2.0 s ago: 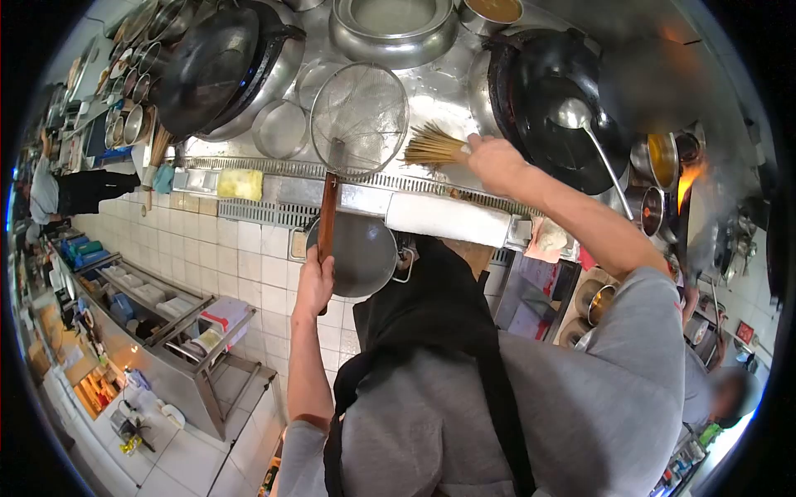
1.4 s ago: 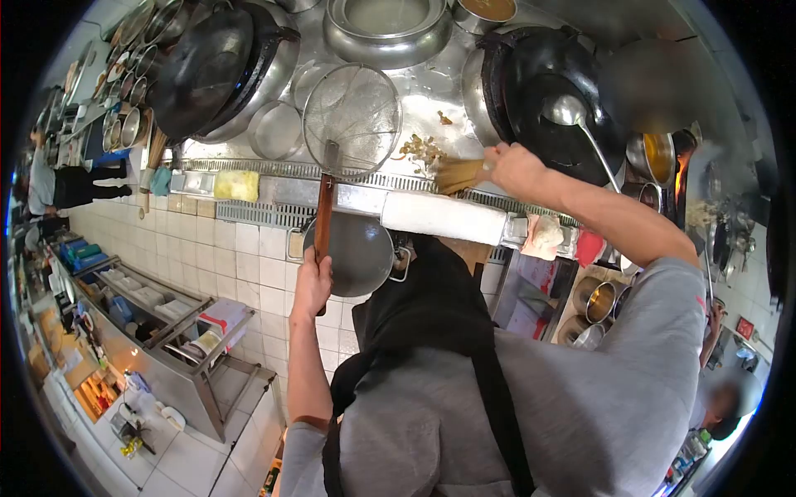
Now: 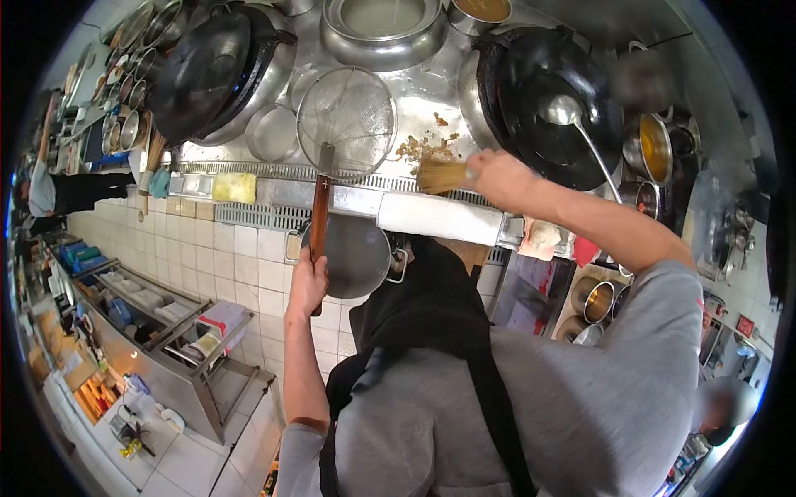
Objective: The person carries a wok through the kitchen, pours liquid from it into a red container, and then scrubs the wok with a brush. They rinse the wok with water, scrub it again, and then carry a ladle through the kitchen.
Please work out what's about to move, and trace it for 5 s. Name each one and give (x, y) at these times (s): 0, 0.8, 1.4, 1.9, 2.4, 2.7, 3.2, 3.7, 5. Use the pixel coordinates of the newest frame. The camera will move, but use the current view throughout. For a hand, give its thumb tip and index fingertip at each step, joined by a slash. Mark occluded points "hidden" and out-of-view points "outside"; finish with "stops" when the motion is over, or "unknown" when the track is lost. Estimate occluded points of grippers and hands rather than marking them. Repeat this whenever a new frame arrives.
wire mesh strainer with wooden handle: (346, 127) (344, 129) (371, 128) (357, 118) (352, 118) (354, 122) (340, 124) (339, 121) (321, 129)
bamboo wok brush: (448, 175) (479, 163) (409, 161) (453, 125) (421, 131) (431, 150) (427, 81) (437, 104) (420, 135)
pile of food scraps: (427, 148) (427, 148) (431, 139) (386, 123) (369, 122) (366, 128) (355, 122) (352, 117) (336, 120)
left hand: (324, 256)/(321, 256) (323, 260)/(319, 257) (338, 261)/(328, 256) (344, 248)/(333, 244) (344, 246)/(333, 241) (341, 259)/(330, 253) (341, 255)/(332, 251) (339, 249)/(329, 245) (312, 253)/(304, 249)
right hand: (488, 185)/(477, 177) (504, 196)/(505, 178) (406, 174)/(406, 172) (452, 148)/(457, 144) (430, 167)/(439, 150) (413, 173)/(421, 168) (433, 103)/(439, 95) (443, 125)/(450, 123) (420, 154)/(422, 158)

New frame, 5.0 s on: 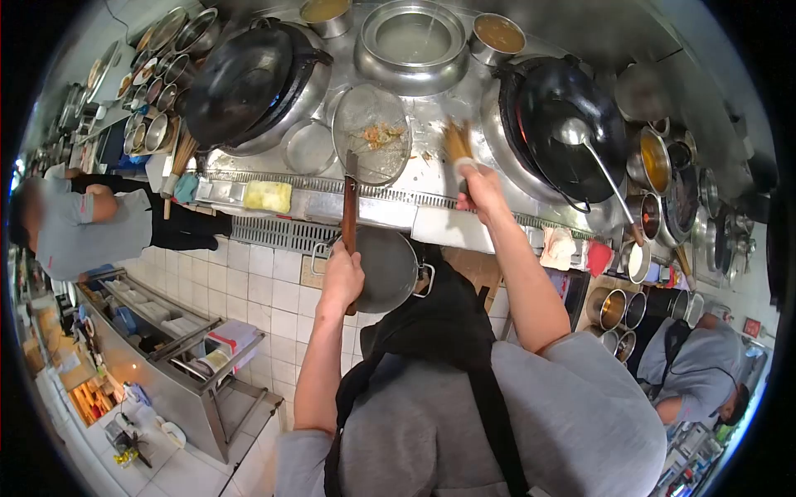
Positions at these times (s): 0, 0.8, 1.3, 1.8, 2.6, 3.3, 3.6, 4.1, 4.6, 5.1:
wire mesh strainer with wooden handle: (371, 139) (368, 127) (364, 137) (349, 138) (392, 123) (379, 133) (385, 116) (321, 117) (369, 118) (478, 171)
bamboo wok brush: (460, 149) (468, 175) (413, 142) (444, 139) (425, 140) (437, 112) (435, 128) (424, 96) (440, 131) (610, 264)
pile of food scraps: (378, 135) (377, 124) (377, 135) (366, 135) (397, 125) (393, 131) (395, 117) (337, 103) (376, 106) (471, 146)
left hand: (357, 255)/(347, 252) (347, 244)/(341, 246) (347, 251)/(342, 250) (341, 251)/(333, 251) (375, 236)/(366, 234) (374, 245)/(363, 242) (382, 224)/(371, 225) (353, 245)/(350, 251) (396, 242)/(393, 244) (470, 264)/(469, 266)
right hand: (462, 166)/(460, 171) (453, 179)/(450, 185) (427, 182)/(439, 160) (482, 154)/(469, 136) (428, 161)/(431, 155) (452, 136)/(460, 125) (433, 143)/(441, 139) (441, 107)/(446, 98) (471, 154)/(463, 143) (627, 307)/(630, 281)

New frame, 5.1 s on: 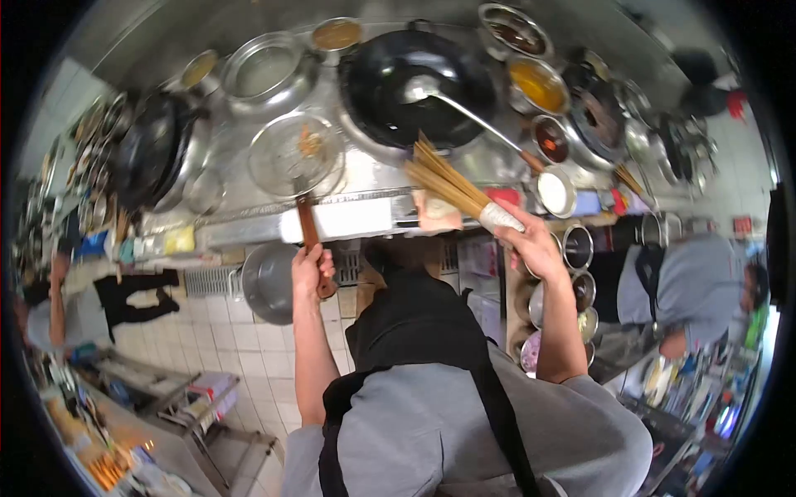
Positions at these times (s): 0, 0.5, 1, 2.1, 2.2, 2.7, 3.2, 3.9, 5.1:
wire mesh strainer with wooden handle: (296, 159) (298, 156) (298, 157) (280, 153) (277, 154) (278, 146) (275, 154) (272, 137) (289, 157)
bamboo wok brush: (463, 193) (511, 173) (499, 176) (499, 176) (499, 176) (499, 176) (499, 176) (499, 176) hidden
long-handled steel ladle: (465, 112) (465, 112) (456, 102) (277, 150) (303, 152) (283, 155) (297, 166) (280, 158) (249, 285)
pile of food scraps: (308, 142) (324, 135) (318, 133) (265, 156) (267, 155) (255, 156) (251, 157) (245, 125) (209, 299)
left hand: (318, 245)/(321, 248) (318, 245)/(322, 250) (326, 248)/(326, 249) (289, 263)/(288, 264) (284, 264)/(283, 265) (288, 261)/(288, 263) (286, 261)/(286, 260) (286, 257)/(283, 257) (323, 280)/(332, 280)
right hand: (498, 231)/(498, 202) (512, 195)/(524, 183) (510, 155)/(510, 148) (353, 194)/(350, 176) (374, 183)/(370, 166) (340, 213)/(338, 198) (353, 209)/(350, 189) (310, 209)/(309, 210) (339, 273)/(336, 275)

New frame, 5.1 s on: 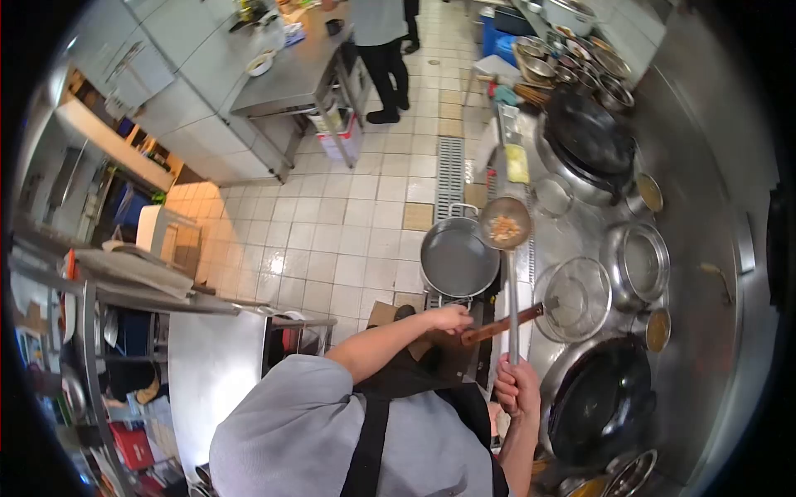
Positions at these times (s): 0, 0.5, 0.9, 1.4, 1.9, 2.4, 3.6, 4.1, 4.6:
long-handled steel ladle: (512, 280) (334, 238) (273, 195) (219, 161) (169, 167) (150, 165) (93, 205) (92, 226) (88, 218)
pile of food scraps: (504, 229) (314, 219) (256, 186) (206, 163) (159, 174) (143, 171) (89, 211) (89, 230) hidden
left hand: (472, 318)/(467, 324) (320, 324)/(318, 328) (286, 278)/(288, 278) (245, 265)/(246, 267) (251, 260)/(251, 265) (157, 220)/(159, 220) (120, 237)/(121, 237) (139, 196)/(140, 194) (143, 201)/(146, 200)
right hand: (507, 365)/(504, 360) (358, 267)/(363, 269) (289, 212)/(291, 213) (231, 163)/(235, 158) (177, 160)/(178, 161) (156, 161)/(157, 158) (98, 199)/(98, 199) (99, 223)/(100, 221) (96, 216)/(97, 214)

